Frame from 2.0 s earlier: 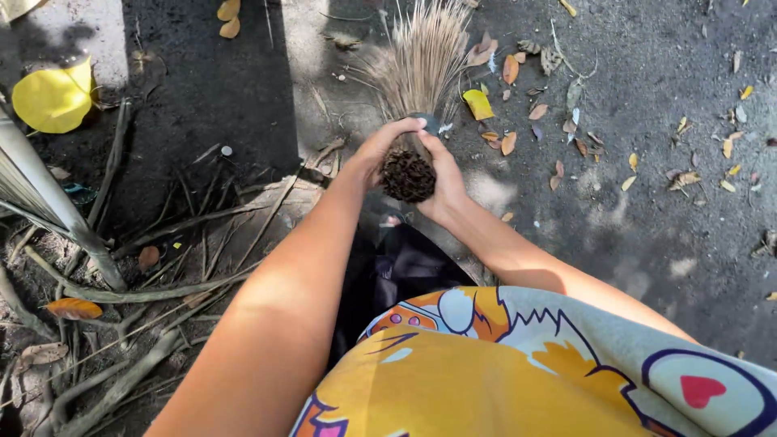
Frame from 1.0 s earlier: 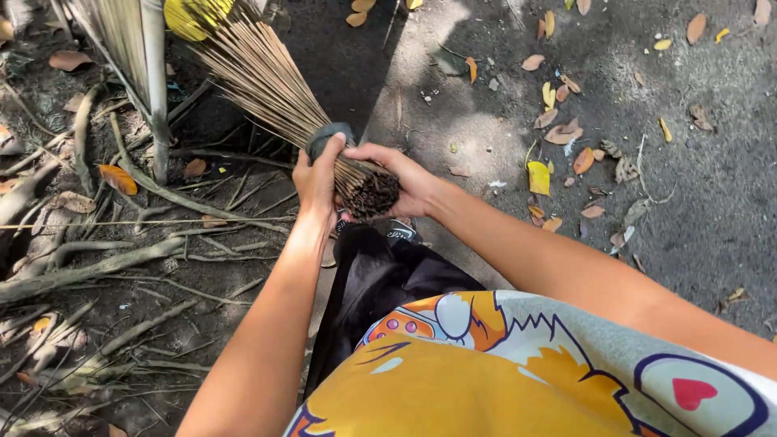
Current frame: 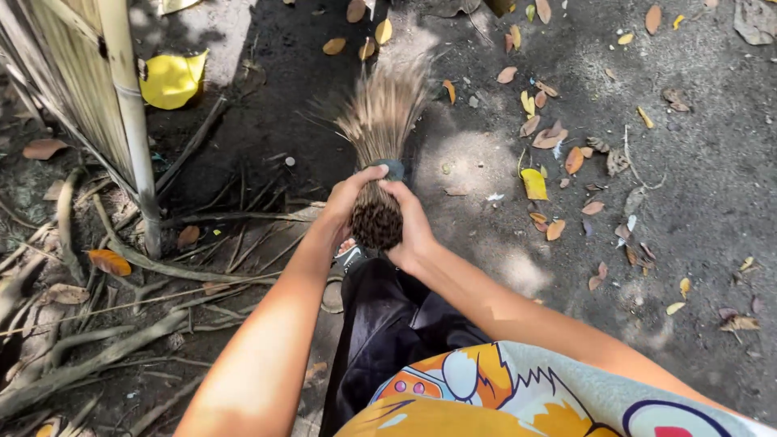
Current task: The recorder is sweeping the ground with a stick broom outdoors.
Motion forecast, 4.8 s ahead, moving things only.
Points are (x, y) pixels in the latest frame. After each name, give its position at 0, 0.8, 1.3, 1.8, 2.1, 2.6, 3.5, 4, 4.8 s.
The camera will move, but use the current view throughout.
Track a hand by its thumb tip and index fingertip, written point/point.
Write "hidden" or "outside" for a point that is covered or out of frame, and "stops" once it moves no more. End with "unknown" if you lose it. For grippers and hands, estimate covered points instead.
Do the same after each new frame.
stick broom: (381, 146) (307, 115) (506, 150) (563, 237) outside (712, 143) outside outside outside
small folded yellow leaf: (534, 183) (534, 183) (534, 183) (534, 183) outside (689, 245) stops
left hand: (383, 170)/(388, 182) (334, 125)/(330, 142) (506, 191)/(491, 186) (600, 254)/(593, 271) (774, 300)/(759, 328) (713, 168)/(696, 180) outside/(776, 105) outside outside
right hand: (386, 184)/(367, 191) (343, 131)/(328, 143) (518, 210)/(498, 202) (635, 267)/(613, 274) outside/(759, 314) (732, 170)/(700, 179) outside outside outside

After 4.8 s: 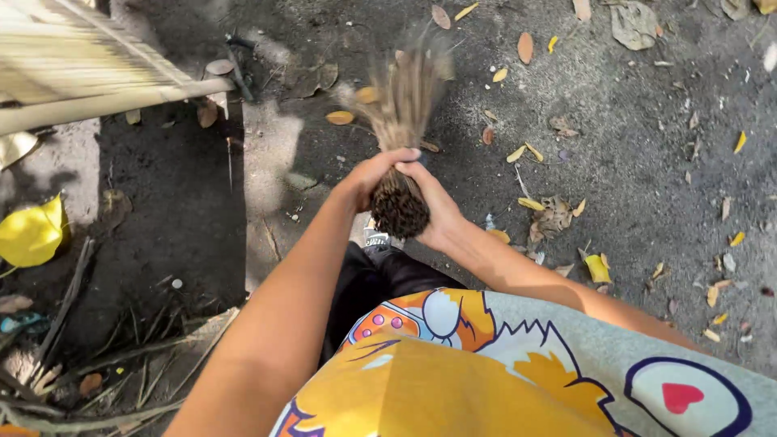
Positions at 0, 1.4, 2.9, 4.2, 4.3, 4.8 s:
stick broom: (401, 134) (322, 150) (378, 113) (276, 197) (284, 183) (426, 140)
left hand: (415, 153)/(418, 168) (368, 162)/(359, 178) (417, 139)/(414, 151) (315, 175)/(322, 192) (320, 170)/(326, 186) (431, 160)/(425, 162)
right hand: (404, 168)/(385, 177) (363, 173)/(336, 174) (418, 144)/(401, 162) (321, 175)/(318, 196) (323, 176)/(321, 195) (429, 170)/(406, 175)

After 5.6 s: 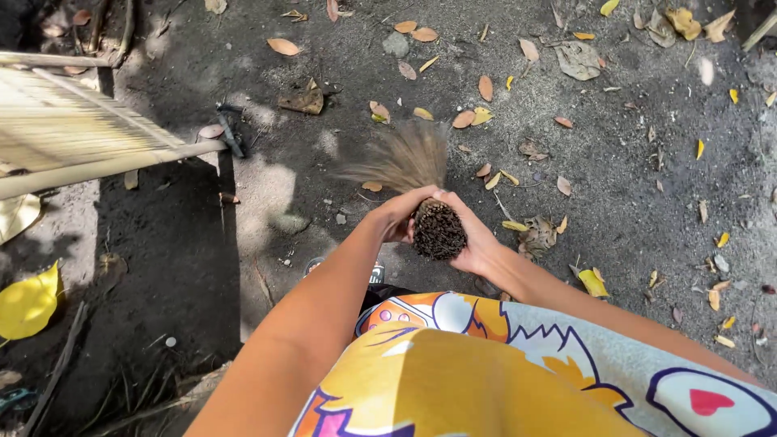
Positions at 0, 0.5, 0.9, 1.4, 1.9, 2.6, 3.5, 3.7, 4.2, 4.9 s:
stick broom: (419, 176) (372, 163) (371, 210) (419, 176) (275, 119) (296, 100) (183, 44) (249, 46) outside outside
large dark brown dry leaf: (303, 100) (303, 100) (303, 100) (303, 100) (303, 100) (303, 100) (303, 100) (303, 100) (462, 43) (458, 22)
left hand: (441, 193)/(426, 215) (399, 181)/(372, 185) (397, 215)/(396, 234) (410, 183)/(422, 196) (287, 134)/(302, 154) (342, 112)/(338, 133) (224, 48)/(235, 75) (278, 52)/(290, 74) (340, 6)/(349, 28) outside/(170, 21)
right hand: (439, 196)/(422, 209) (400, 180)/(390, 206) (396, 221)/(394, 237) (406, 194)/(396, 204) (288, 145)/(289, 157) (313, 102)/(308, 119) (207, 42)/(208, 64) (268, 52)/(265, 69) outside/(321, 25) outside/(132, 6)

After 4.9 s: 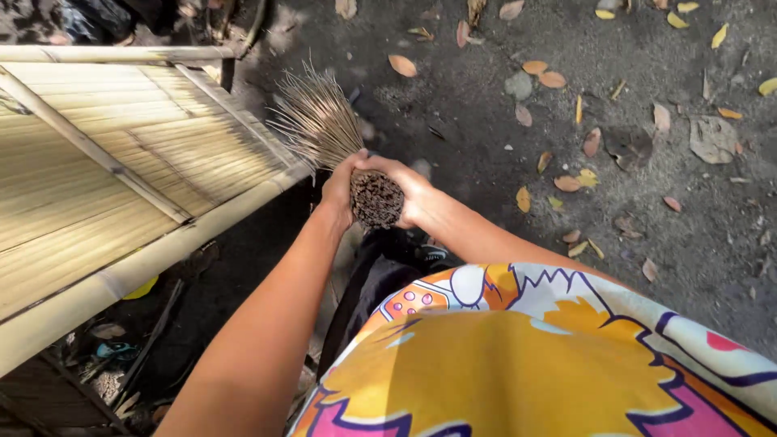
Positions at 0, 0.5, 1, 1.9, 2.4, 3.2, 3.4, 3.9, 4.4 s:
stick broom: (340, 143) (473, 126) (319, 137) (361, 111) (315, 138) (357, 86) (318, 115) (441, 84) (418, 116)
left hand: (359, 149)/(369, 156) (457, 128)/(472, 136) (360, 131)/(369, 149) (384, 124)/(381, 142) (355, 131)/(365, 149) (395, 104)/(354, 110) (361, 109)/(366, 136) (441, 101)/(447, 103) (439, 126)/(446, 145)
right hand: (360, 159)/(356, 169) (446, 138)/(435, 144) (351, 134)/(349, 150) (375, 135)/(367, 150) (349, 144)/(344, 160) (389, 106)/(377, 128) (358, 107)/(354, 133) (432, 116)/(418, 129) (431, 129)/(420, 138)

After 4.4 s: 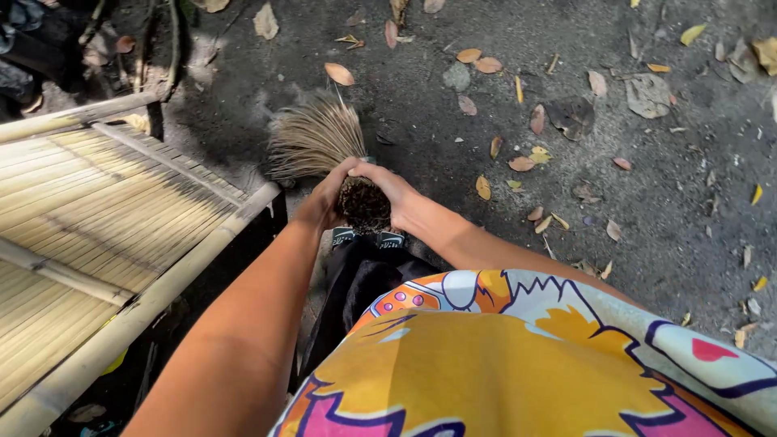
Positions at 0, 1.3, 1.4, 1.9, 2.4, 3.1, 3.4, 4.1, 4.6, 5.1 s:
stick broom: (338, 155) (522, 84) (490, 74) (386, 117) (538, 125) outside outside outside outside outside
left hand: (362, 160)/(375, 175) (496, 85)/(501, 111) (481, 82)/(487, 99) (405, 120)/(413, 138) (496, 121)/(510, 132) outside outside outside outside outside
right hand: (352, 169)/(345, 178) (500, 87)/(482, 96) (488, 80)/(471, 93) (414, 120)/(405, 139) (500, 119)/(488, 140) outside outside outside outside outside

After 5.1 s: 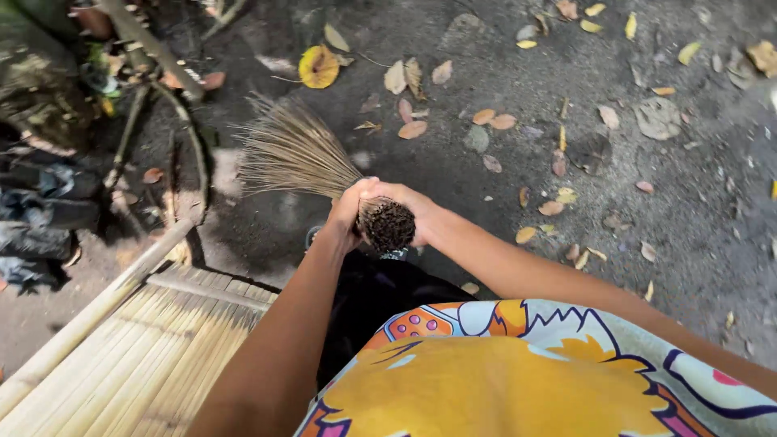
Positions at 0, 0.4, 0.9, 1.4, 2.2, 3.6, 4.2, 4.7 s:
stick broom: (334, 172) (500, 174) (264, 36) outside outside (198, 3) outside outside
round yellow leaf with brown spots: (318, 67) (318, 67) (318, 67) (324, 37) outside outside stops
pale beige dry leaf: (395, 78) (536, 74) (511, 49) stops
left hand: (372, 178)/(372, 186) (490, 195)/(484, 206) (307, 68)/(291, 71) outside/(235, 7) (294, 11)/(304, 30) (233, 8)/(257, 33) outside outside
right hand: (368, 189)/(362, 204) (475, 196)/(455, 198) (309, 91)/(301, 105) outside/(186, 9) outside/(255, 15) outside/(227, 25) outside outside

